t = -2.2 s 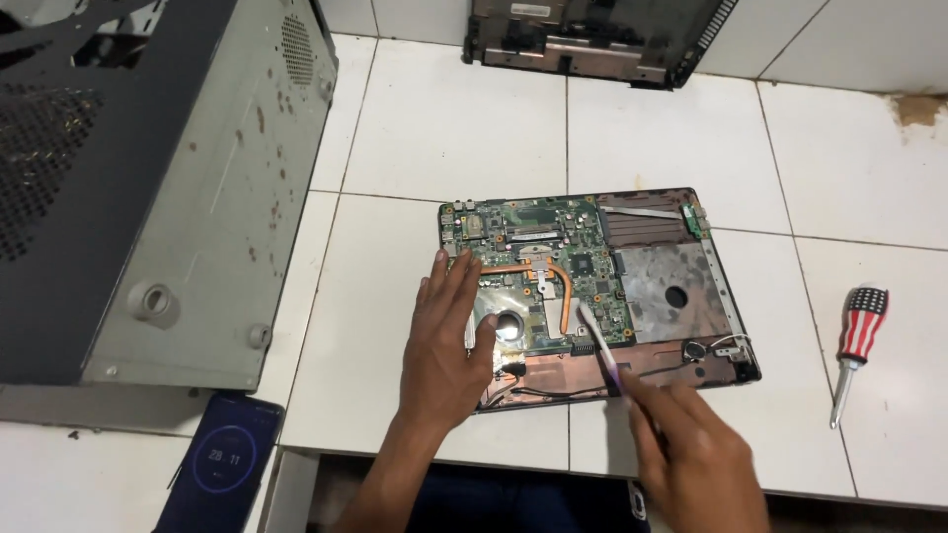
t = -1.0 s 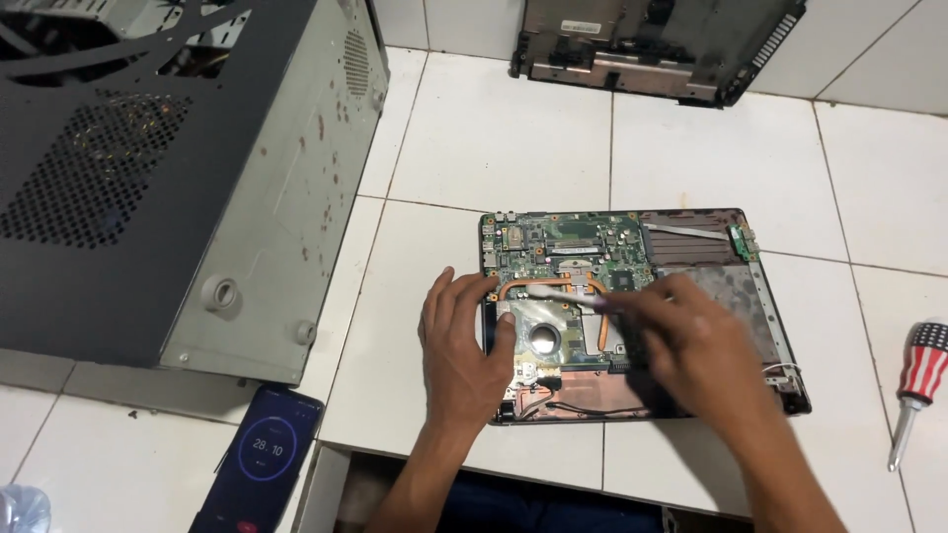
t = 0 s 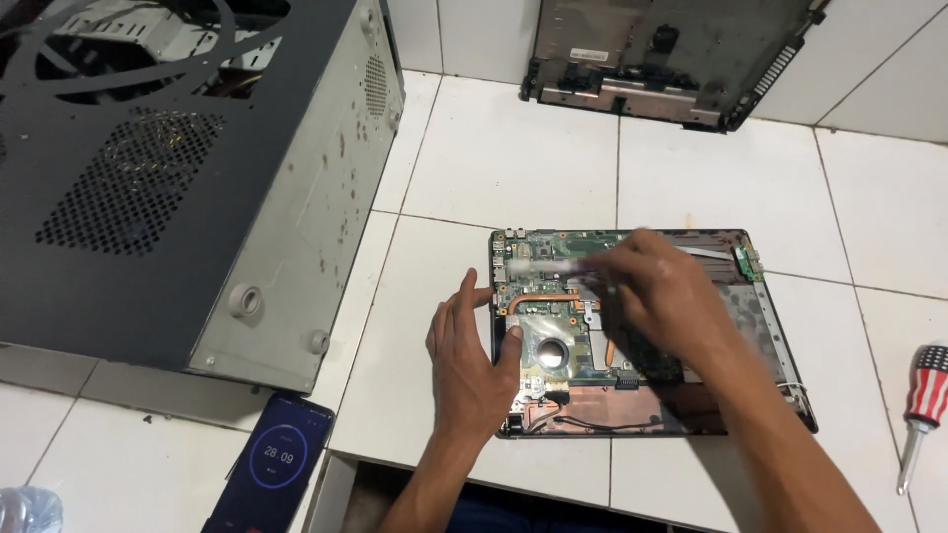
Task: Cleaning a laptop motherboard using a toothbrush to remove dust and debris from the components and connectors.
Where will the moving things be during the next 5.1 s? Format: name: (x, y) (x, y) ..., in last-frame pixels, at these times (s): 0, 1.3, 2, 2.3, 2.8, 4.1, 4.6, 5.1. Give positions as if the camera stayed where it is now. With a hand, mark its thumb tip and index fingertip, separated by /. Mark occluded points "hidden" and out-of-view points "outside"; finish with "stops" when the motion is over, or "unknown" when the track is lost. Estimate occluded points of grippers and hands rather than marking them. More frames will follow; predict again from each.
white and purple toothbrush: (570, 268) (550, 268) (658, 291) (685, 329) (659, 282) (726, 397) (701, 388) (701, 402)
left hand: (513, 331)/(471, 273) (505, 327)/(488, 280) (504, 333)/(490, 282) (507, 327)/(492, 282) (509, 327)/(496, 282) stops
right hand: (605, 281)/(585, 260) (570, 314)/(562, 273) (701, 335)/(672, 286) (741, 372)/(703, 335) (692, 308)/(676, 280) (787, 425)/(748, 395) (756, 416)/(727, 386) (774, 438)/(729, 402)

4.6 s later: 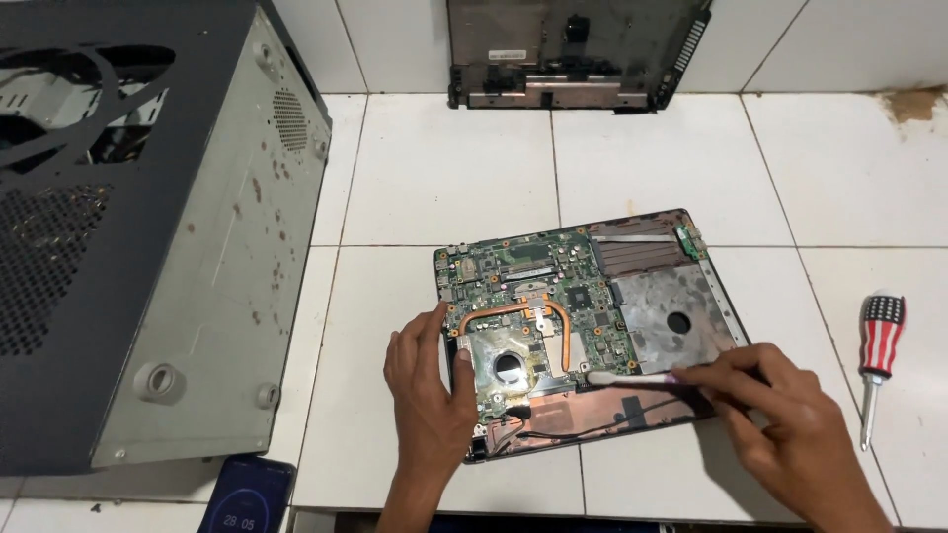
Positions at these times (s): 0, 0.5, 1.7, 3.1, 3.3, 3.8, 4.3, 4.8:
white and purple toothbrush: (661, 379) (663, 393) (659, 395) (658, 393) (665, 385) (677, 362) (674, 357) (658, 329)
right hand: (717, 400)/(683, 375) (738, 418)/(687, 391) (721, 418)/(683, 390) (718, 412)/(682, 385) (720, 404)/(693, 377) (731, 395)/(702, 363) (735, 391)/(698, 353) (709, 371)/(677, 330)

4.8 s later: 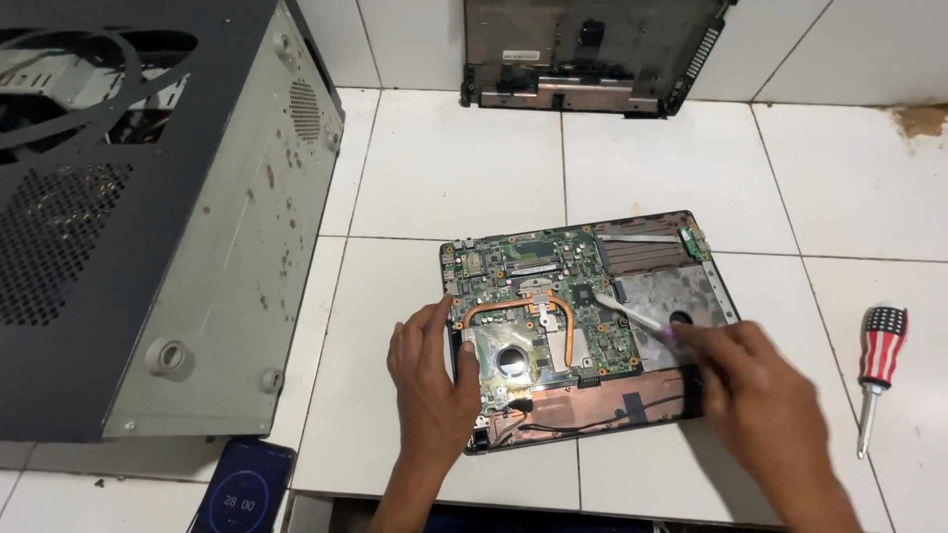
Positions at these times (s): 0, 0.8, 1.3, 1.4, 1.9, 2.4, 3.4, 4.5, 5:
white and purple toothbrush: (659, 329) (633, 382) (626, 375) (623, 335) (618, 335) (607, 273) (592, 465) (635, 400) (582, 355)
open laptop chassis with motherboard: (591, 329) (595, 327) (593, 329) (594, 330) (593, 331) (595, 326) (597, 309) (607, 306) (606, 305)
left hand: (463, 345)/(450, 300) (465, 345)/(448, 300) (463, 345)/(446, 300) (464, 345)/(447, 300) (464, 344)/(446, 300) (463, 345)/(447, 299) (471, 254)/(448, 209) (558, 401)/(521, 339) (550, 387)/(521, 313)
right hand: (708, 371)/(678, 330) (665, 469)/(644, 393) (646, 445)/(640, 388) (641, 396)/(637, 346) (633, 397)/(630, 362) (612, 306)/(609, 281) (622, 491)/(607, 454) (669, 447)/(635, 411) (576, 408)/(584, 367)

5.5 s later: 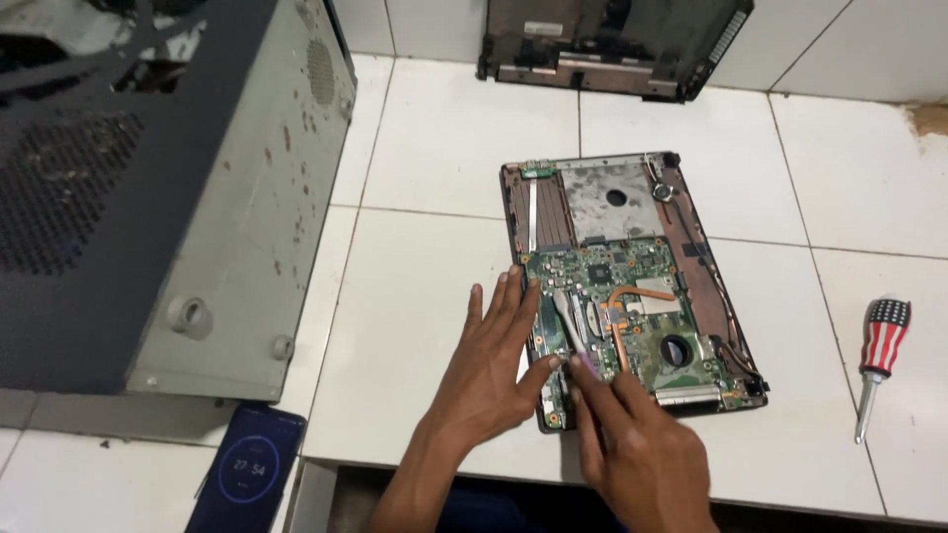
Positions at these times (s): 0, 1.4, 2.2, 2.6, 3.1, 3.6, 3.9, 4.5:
white and purple toothbrush: (579, 349) (597, 270) (659, 364) (652, 429) (634, 439) (611, 442) (641, 450) (705, 446)
open laptop chassis with motherboard: (622, 287) (624, 284) (626, 282) (632, 283) (628, 284) (630, 291) (633, 299) (641, 299)
left hand: (558, 356)/(538, 282) (561, 355)/(529, 271) (558, 357)/(535, 283) (550, 364)/(539, 301) (550, 423)/(560, 361) (568, 438)/(561, 366) stops
right hand: (579, 396)/(572, 357) (630, 272)/(617, 265) (693, 393)/(682, 373) (720, 472)/(670, 419) (697, 482)/(649, 436) (661, 488)/(626, 441) (697, 489)/(656, 443) (757, 482)/(723, 441)

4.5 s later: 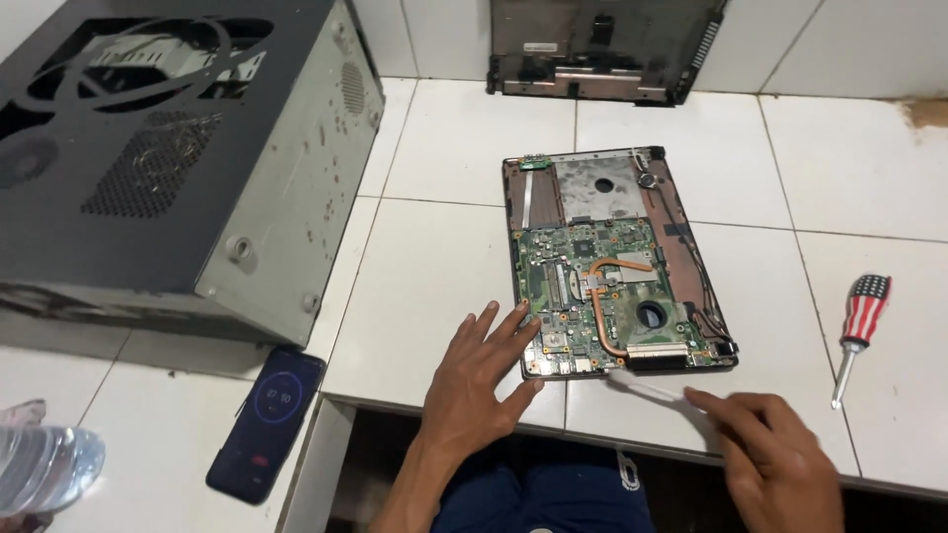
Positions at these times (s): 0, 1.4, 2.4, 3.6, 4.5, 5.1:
white and purple toothbrush: (678, 398) (719, 398) (712, 392) (707, 429) (743, 406) (634, 402)
left hand: (541, 378)/(538, 322) (544, 375)/(543, 316) (588, 376)/(552, 288) (582, 378)/(554, 289) (572, 377)/(552, 301) (573, 379)/(551, 302)
right hand: (727, 432)/(693, 391) (760, 436)/(736, 394) (731, 432)/(717, 401) (737, 480)/(708, 434) (767, 447)/(757, 418) (659, 468)/(654, 436)

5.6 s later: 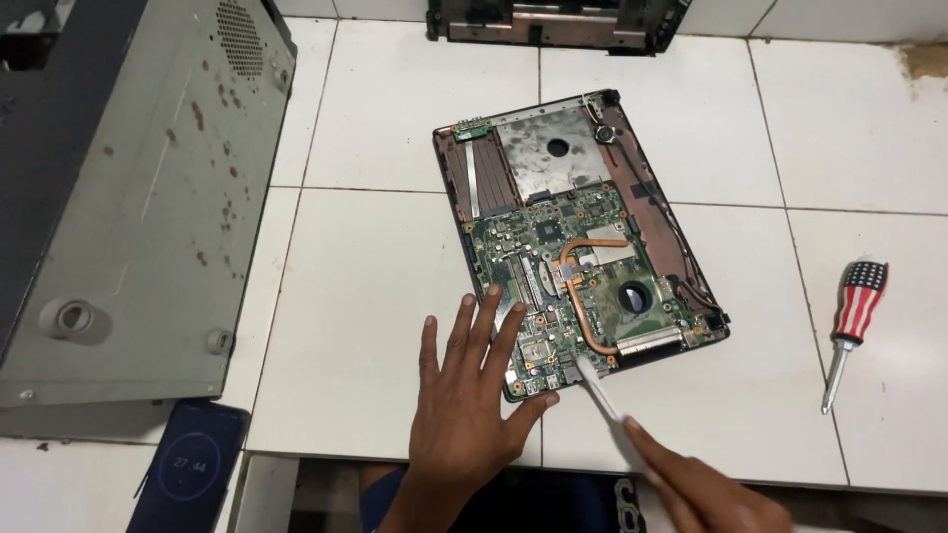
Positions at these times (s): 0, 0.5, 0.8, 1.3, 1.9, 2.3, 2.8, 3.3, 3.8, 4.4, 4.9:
white and purple toothbrush: (621, 420) (628, 417) (647, 368) (583, 408) (550, 411) (591, 328) (614, 336) (634, 371) (544, 394) (602, 387) (620, 383)
left hand: (558, 393)/(521, 306) (556, 395)/(519, 306) (556, 394)/(520, 307) (554, 396)/(495, 300) (549, 395)/(490, 304) (554, 394)/(488, 303) (554, 395)/(489, 303) (555, 394)/(491, 303) (544, 394)/(491, 304) (547, 395)/(521, 322) (577, 418)/(543, 344)
right hand: (671, 473)/(629, 422) (664, 462)/(620, 426) (719, 422)/(657, 379) (639, 455)/(590, 405) (582, 459)/(559, 407) (672, 366)/(610, 327) (676, 368)/(630, 332) (695, 415)/(645, 375) (583, 454)/(564, 405) (664, 441)/(632, 382) (658, 410)/(646, 369)

